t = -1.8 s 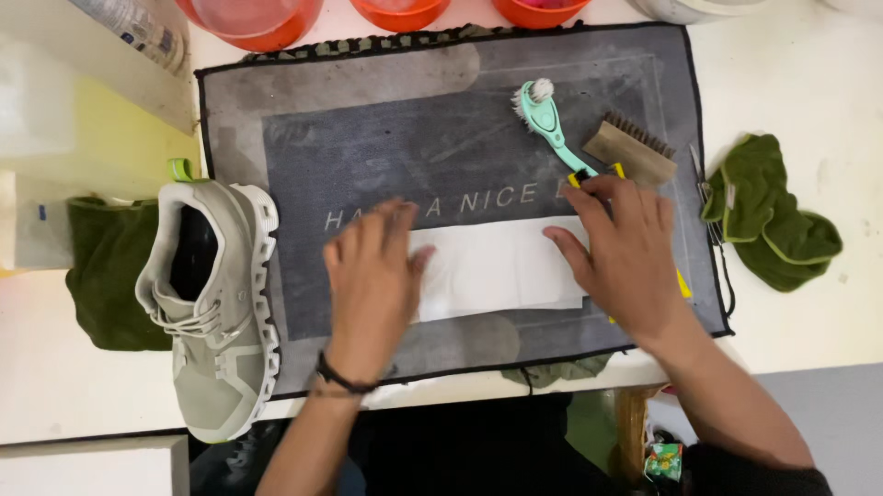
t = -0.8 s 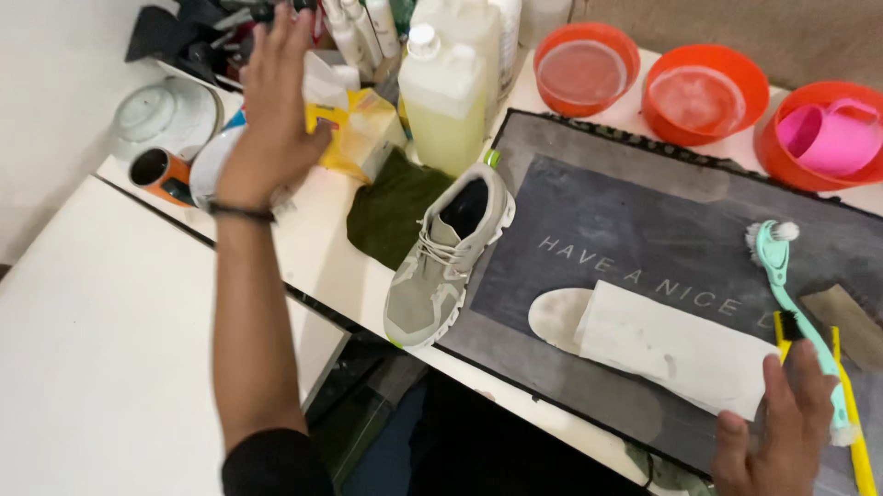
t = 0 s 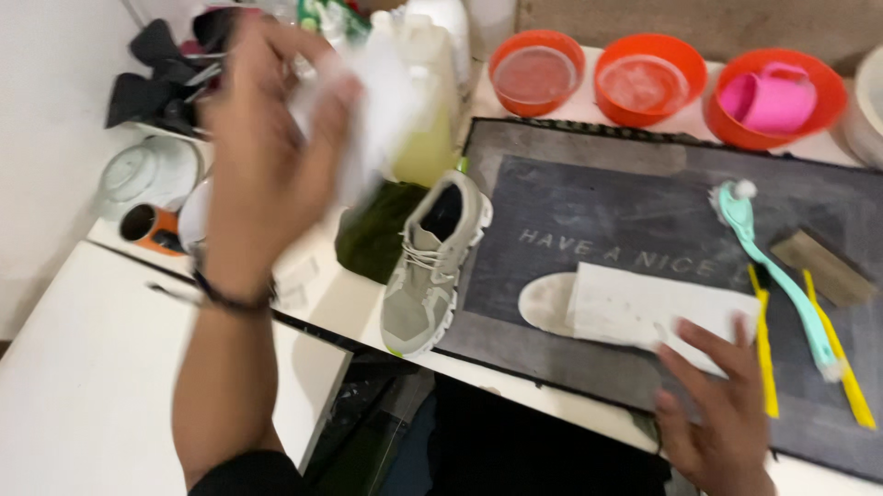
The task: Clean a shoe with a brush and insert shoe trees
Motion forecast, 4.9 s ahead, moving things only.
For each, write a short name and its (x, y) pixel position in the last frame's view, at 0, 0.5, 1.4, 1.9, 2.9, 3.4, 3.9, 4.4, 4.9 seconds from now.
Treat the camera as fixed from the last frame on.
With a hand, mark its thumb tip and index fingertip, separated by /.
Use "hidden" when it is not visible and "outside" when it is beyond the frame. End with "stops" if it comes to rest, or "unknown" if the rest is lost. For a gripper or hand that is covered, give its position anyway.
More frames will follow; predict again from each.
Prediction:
white paper tissue: (366, 117) (546, 431) (618, 366) (589, 363) (603, 297) stops
wooden block brush: (824, 269) (824, 269) (824, 269) (824, 269) (827, 252) (773, 83) (640, 73) (651, 74) (664, 76)
left hand: (340, 85)/(332, 76) (534, 377)/(549, 351) (531, 412)/(483, 312) (512, 364)/(526, 359) (631, 343)/(617, 276) (636, 348)/(626, 279) (642, 352)/(628, 278) (642, 350)/(627, 277) (639, 357)/(628, 283)
right hand: (666, 401)/(664, 363) (585, 452)/(596, 456) (728, 387)/(774, 343) (693, 407)/(676, 396) (811, 270)/(826, 240) (768, 105)/(780, 59) (649, 89)/(640, 65) (687, 37)/(687, 41) (665, 104)/(675, 67)

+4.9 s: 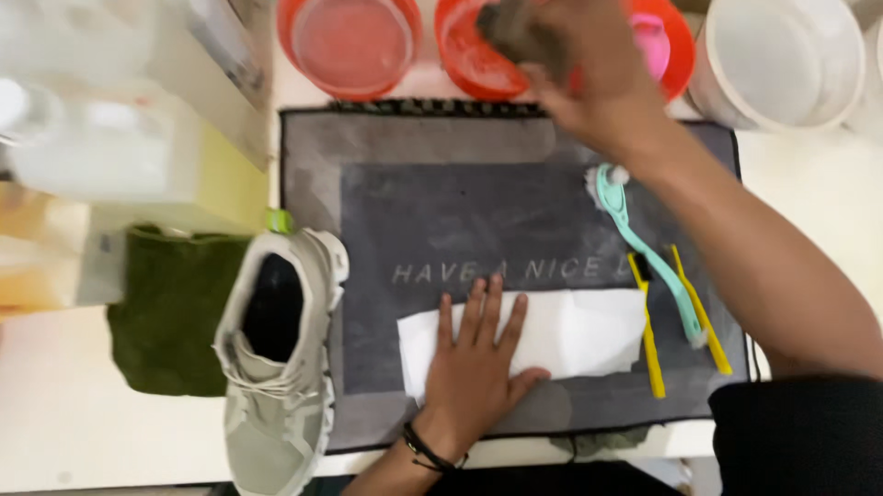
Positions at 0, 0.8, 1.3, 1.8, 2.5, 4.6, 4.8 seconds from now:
wooden block brush: (527, 34) (558, 349) (586, 304) (632, 319) (632, 308) hidden (510, 320)
left hand: (552, 384)/(528, 306) (555, 381)/(513, 296) (556, 382)/(514, 296) (555, 382)/(514, 295) (538, 375)/(503, 291) (509, 403)/(477, 327) (493, 394)/(458, 319)
right hand: (537, 83)/(548, 35) (597, 381)/(562, 357) (596, 340)/(593, 307) (625, 353)/(634, 319) (635, 338)/(652, 301) unknown

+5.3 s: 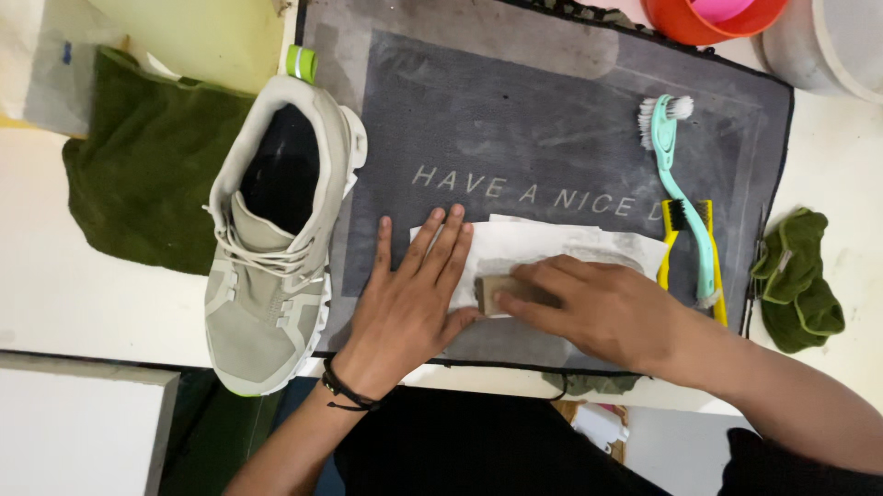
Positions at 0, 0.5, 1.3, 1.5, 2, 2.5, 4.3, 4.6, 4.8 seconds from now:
wooden block brush: (508, 295) (526, 238) (503, 231) (535, 253) (607, 243) (643, 251) outside outside outside
left hand: (485, 320)/(470, 234) (490, 317)/(468, 230) (491, 317)/(463, 229) (491, 316)/(461, 228) (491, 318)/(462, 229) (491, 318)/(461, 229) (465, 315)/(442, 245) (460, 313)/(434, 245) (456, 319)/(424, 246)
right hand: (556, 306)/(504, 304) (537, 278)/(526, 247) (510, 266)/(500, 235) (559, 292)/(549, 253) (604, 288)/(607, 254) (647, 297)/(664, 260) outside outside outside

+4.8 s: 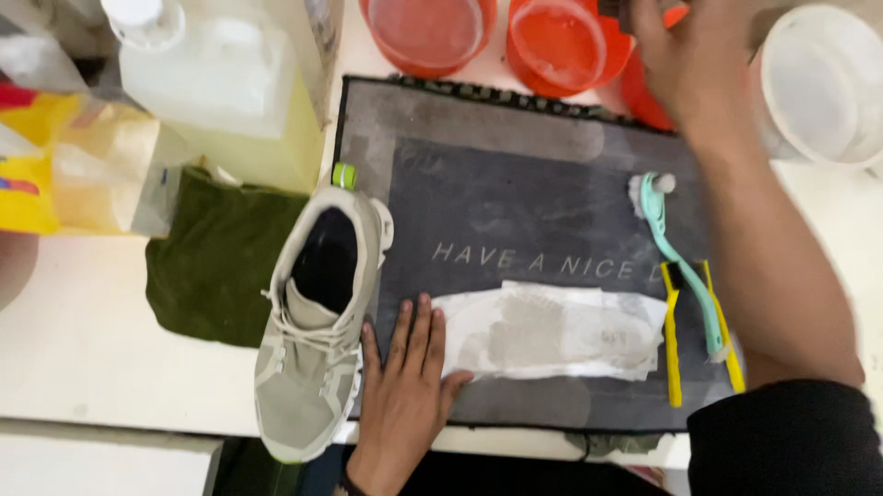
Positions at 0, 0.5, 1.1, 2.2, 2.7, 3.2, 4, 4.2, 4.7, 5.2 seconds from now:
grey sneaker with green heel tab: (320, 321) (320, 321) (320, 321) (320, 321) (320, 321) (320, 321) (320, 321) (320, 321) (349, 300) (458, 310)
beige insole: hidden hidden hidden hidden hidden hidden hidden (587, 356) (562, 344) (746, 340)
white paper tissue: (628, 335) (628, 335) (628, 335) (628, 335) (628, 335) (628, 335) (628, 335) (628, 335) (655, 323) hidden
white paper tissue: (535, 332) (535, 332) (535, 332) (535, 332) (535, 332) (535, 332) (535, 332) (535, 332) (523, 332) (708, 319)
wooden block brush: (624, 11) (476, 354) (479, 307) (510, 360) (505, 302) (458, 344) (651, 315) (789, 269) (761, 287) (761, 287)
left hand: (474, 383)/(441, 316) (465, 410)/(420, 351) (475, 424)/(457, 375) (468, 418)/(456, 375) (469, 417)/(457, 374) (457, 428)/(452, 392) (518, 401)/(484, 316) (481, 434)/(445, 336) (371, 331)/(354, 311) (492, 373)/(504, 353)
right hand: outside/(624, 20) (523, 367)/(476, 366) (502, 344)/(473, 319) (545, 385)/(511, 375) (534, 352)/(513, 334) (485, 371)/(458, 357) (664, 350)/(654, 312) (786, 298)/(789, 274) (545, 384)/(554, 293) (756, 404)/(809, 327)

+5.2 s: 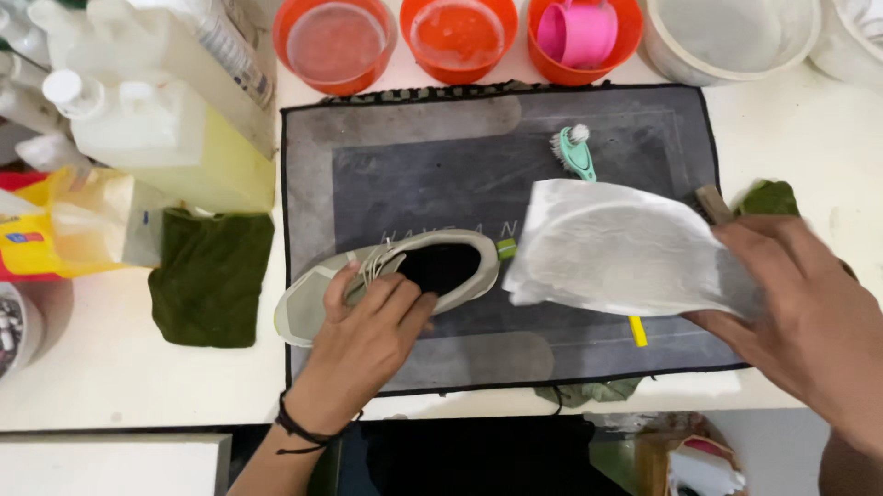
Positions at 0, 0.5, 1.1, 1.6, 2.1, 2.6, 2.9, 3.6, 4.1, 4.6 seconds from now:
grey sneaker with green heel tab: (386, 282) (350, 283) (383, 281) (387, 281) (373, 281) (367, 280) (365, 280) (382, 287) (396, 282) (392, 284)
beige insole: (635, 258) (509, 265) (434, 269) (421, 267) (470, 251) (424, 269) (392, 263) (434, 282) (450, 278) (422, 280)
white paper tissue: (621, 251) (513, 260) (437, 273) (433, 275) (500, 242) (457, 278) (434, 273) (465, 288) (475, 283) (447, 277)
left hand: (423, 333)/(428, 311) (487, 319)/(491, 216) (440, 338)/(416, 231) (388, 284)/(377, 298) (384, 286)/(372, 306) (389, 291)/(374, 308) (392, 292)/(382, 305) (392, 287)/(382, 300) (397, 287)/(387, 299) (404, 289)/(401, 298)
right hand: (692, 325)/(715, 238) (557, 294)/(552, 249) (474, 277)/(472, 259) (460, 271)/(469, 261) (412, 272)/(422, 283) (510, 301)/(482, 246) (458, 278)/(459, 268) (504, 285)/(522, 302) (540, 315)/(511, 294) (498, 298)/(490, 286)

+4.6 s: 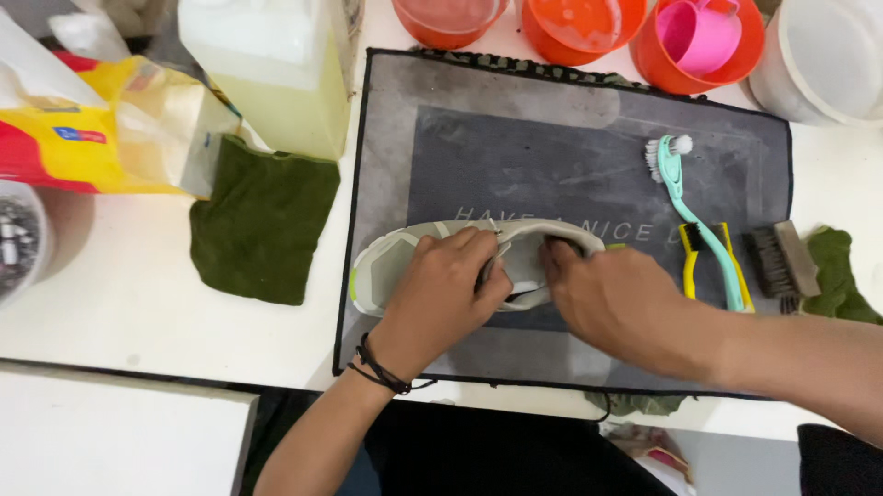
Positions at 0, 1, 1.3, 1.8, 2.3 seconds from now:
grey sneaker with green heel tab: (476, 262) (476, 252) (460, 240) (476, 243) (460, 248)
beige insole: (527, 265) (511, 233) (500, 227) hidden hidden
white paper tissue: (526, 265) (511, 233) (500, 227) hidden hidden
left hand: (503, 270)/(494, 279) (510, 231)/(520, 204) (484, 202)/(488, 191) (511, 267)/(494, 267) (541, 277)/(538, 257)
right hand: (585, 295)/(572, 282) (749, 406)/(726, 399) (751, 428)/(729, 424) (725, 441)/(703, 439) (689, 422)/(662, 416)

